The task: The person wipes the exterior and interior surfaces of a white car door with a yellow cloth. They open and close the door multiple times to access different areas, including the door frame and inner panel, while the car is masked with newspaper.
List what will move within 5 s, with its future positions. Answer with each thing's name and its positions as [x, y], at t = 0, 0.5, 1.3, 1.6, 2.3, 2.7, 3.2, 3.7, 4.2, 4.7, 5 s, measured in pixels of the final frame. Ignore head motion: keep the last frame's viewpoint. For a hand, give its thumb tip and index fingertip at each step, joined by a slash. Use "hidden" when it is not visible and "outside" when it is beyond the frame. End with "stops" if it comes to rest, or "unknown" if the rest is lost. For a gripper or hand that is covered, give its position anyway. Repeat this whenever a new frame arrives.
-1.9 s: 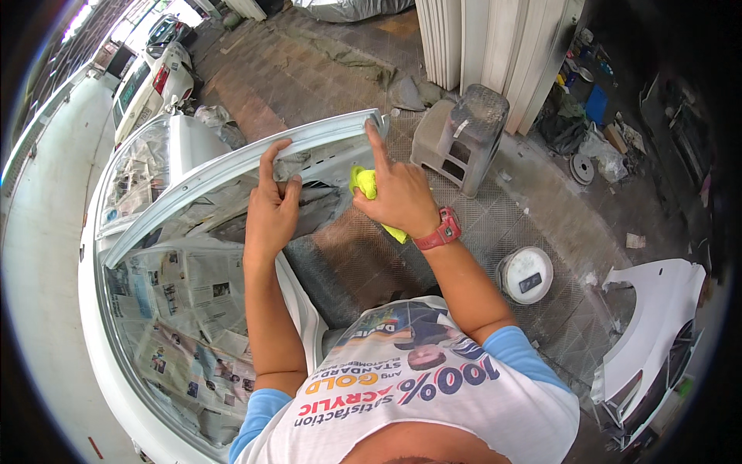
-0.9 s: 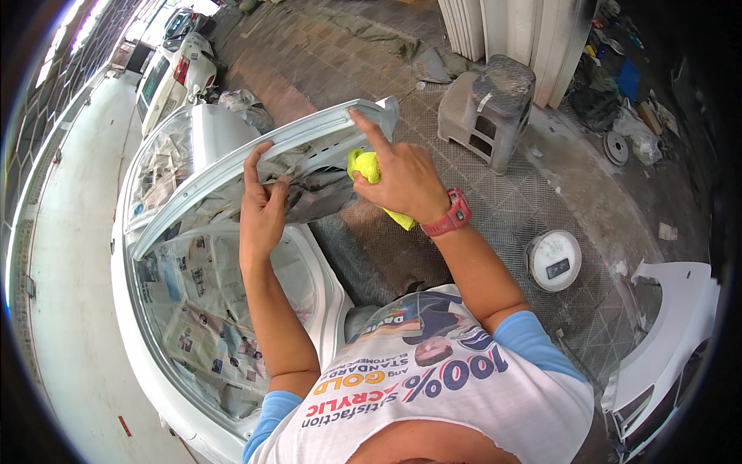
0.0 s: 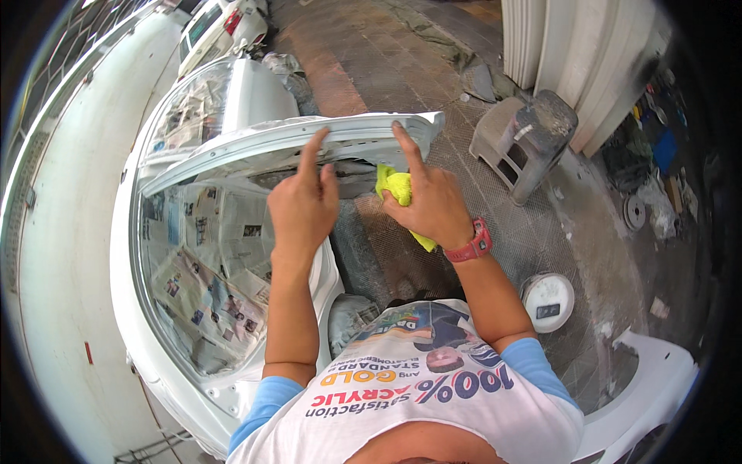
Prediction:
yellow cloth: [397, 188] [402, 196] [407, 204] [418, 198] [435, 182] [428, 172] [411, 170] [430, 89] [432, 94] [431, 94] [445, 142]
white rear car door: [296, 153] [289, 164] [279, 168] [273, 165] [273, 159] [277, 151] [308, 144] [318, 122] [320, 130] [302, 123] [312, 133]
left hand: [328, 172]/[324, 131] [305, 178]/[299, 137] [209, 188]/[188, 166] [191, 191]/[170, 176] [181, 187]/[167, 173] [199, 178]/[185, 158] [267, 77]/[255, 50] [309, 42]/[303, 34] [277, 43]/[272, 48] [246, 48]/[241, 47] [253, 41]/[244, 41]
right hand: [390, 195]/[401, 123] [395, 199]/[407, 128] [408, 177]/[417, 115] [419, 164]/[430, 107] [437, 140]/[453, 91] [428, 136]/[453, 88] [430, 154]/[451, 140] [401, 123]/[410, 104] [424, 103]/[426, 94] [430, 99]/[428, 96] [452, 127]/[445, 126]

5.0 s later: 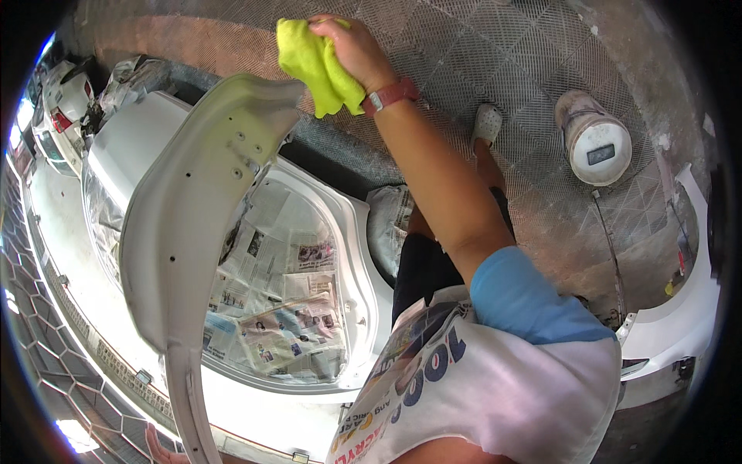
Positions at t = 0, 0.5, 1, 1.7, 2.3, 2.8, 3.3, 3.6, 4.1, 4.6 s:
yellow cloth: [318, 65] [278, 102] [308, 122] [281, 149] [260, 250] [275, 213] [322, 347] [330, 303] [272, 244] [221, 224]
white rear car door: [185, 220] [180, 216] [169, 225] [200, 255] [210, 311] [195, 257] [211, 299] [211, 299] [196, 266] [182, 240]
left hand: [161, 460]/[136, 430] [133, 410]/[109, 376] [139, 425]/[110, 391] [160, 453]/[140, 423] [164, 462]/[150, 441] outside/[153, 445] [312, 352]/[296, 330] [314, 307]/[309, 293] [266, 250]/[266, 240] [217, 230]/[212, 219]
right hand: [304, 28]/[292, 30] [274, 116]/[272, 100] [300, 101]/[296, 107] [247, 144]/[240, 113] [239, 255]/[236, 211] [308, 266]/[296, 212] [322, 393]/[300, 376] [241, 433]/[222, 442] [210, 439]/[180, 443] [192, 421]/[160, 411]

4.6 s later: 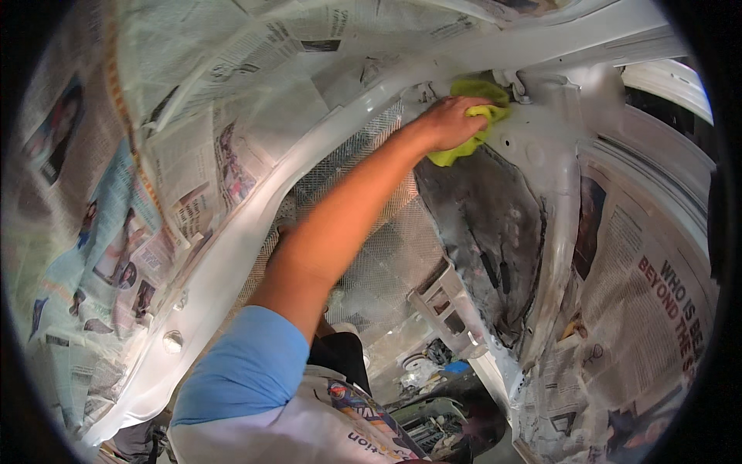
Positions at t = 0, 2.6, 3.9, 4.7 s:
yellow cloth: [471, 122] [423, 100] [397, 418] [402, 402]
white rear car door: [556, 255] [569, 234] outside outside
left hand: [482, 124]/[483, 104] [432, 90]/[434, 97] outside outside

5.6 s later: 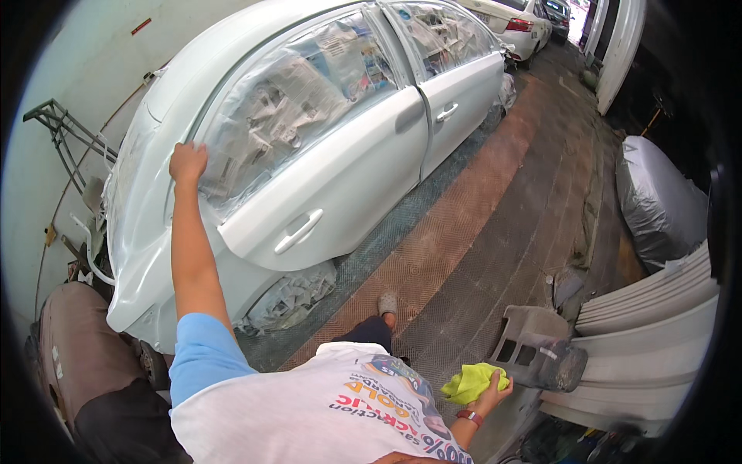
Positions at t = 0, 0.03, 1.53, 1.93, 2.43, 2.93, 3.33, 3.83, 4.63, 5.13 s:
yellow cloth: [472, 383] [475, 377] [206, 107] [289, 29] [352, 2] [334, 5] [367, 108] [394, 143] [463, 147] [512, 125]
white rear car door: [319, 157] [319, 156] [332, 135] stops
white front car door: [458, 75] [458, 75] [458, 75] [458, 75] [458, 75] [458, 75] [458, 75] [458, 75] [493, 53] [568, 102]
left hand: [201, 146]/[191, 145] [202, 145]/[190, 145] [207, 109]/[208, 95] [284, 29]/[289, 25] [350, 2]/outside [337, 6]/[331, 0] [373, 108]/[358, 101] [394, 148]/[388, 136] [468, 150]/[459, 141] [515, 128]/[510, 120]
right hand: [501, 371]/[508, 374] [504, 366]/[510, 370] [468, 244]/[476, 243] [461, 256]/[468, 258] [486, 216]/[493, 219] [435, 88]/[434, 87] [384, 4]/outside [384, 13]/[387, 7] [454, 29]/[457, 17] [613, 89]/[620, 89]

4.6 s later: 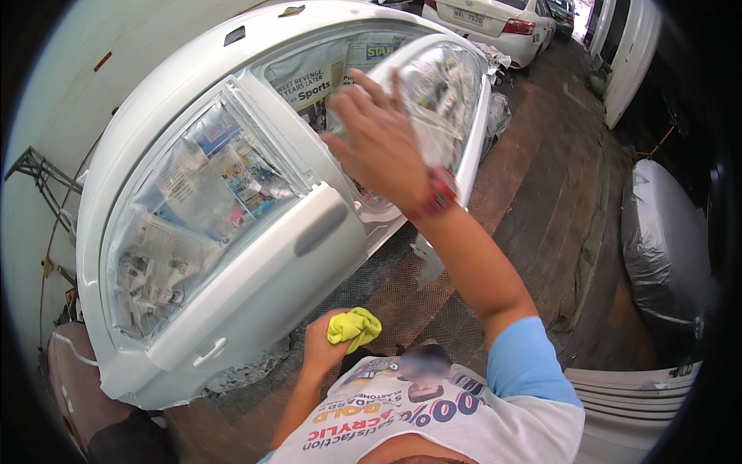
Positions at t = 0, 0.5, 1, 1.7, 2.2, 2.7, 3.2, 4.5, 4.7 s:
yellow cloth: [354, 328] [447, 286] [457, 243] [440, 147] [461, 136] [464, 118] [369, 106] [467, 57] [405, 48]
white front car door: [452, 122] [575, 197] [580, 184] [574, 190] [531, 111] stops
left hand: [360, 334]/[353, 316] [451, 293]/[448, 274] [463, 248]/[457, 230] [444, 150]/[437, 140] [465, 130]/[455, 134] [428, 150]/[413, 161] [345, 119]/[350, 97] [458, 48]/[461, 47] [415, 50]/[404, 48]
right hand: [331, 139]/[335, 109] [652, 237]/[664, 230] [693, 238]/[689, 226] [702, 268]/[701, 267] [509, 200]/[511, 203] [461, 111]/[459, 116] [440, 102]/[438, 96] [490, 116]/[488, 118] [483, 121]/[481, 123]

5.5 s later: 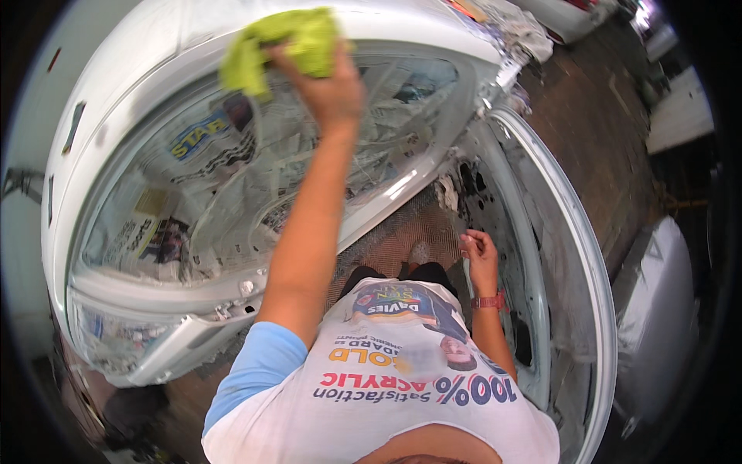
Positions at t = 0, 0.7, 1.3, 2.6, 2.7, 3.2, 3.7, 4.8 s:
yellow cloth: [282, 49] [331, 202] [199, 103] [295, 83] [293, 87] [440, 78] [461, 70] [343, 61]
left hand: [338, 41]/[275, 35] [269, 250]/[297, 215] [300, 279]/[301, 266] [367, 287]/[356, 289] [369, 288]/[358, 291] [340, 276]/[335, 282] [315, 285]/[316, 295] [313, 282]/[313, 285]
right hand: [465, 239]/[466, 234] [337, 184]/[336, 166] [233, 122]/[195, 112] [293, 115]/[275, 84] [301, 120]/[280, 91] [427, 95]/[436, 69] [477, 54]/[468, 51] [359, 32]/[358, 27]

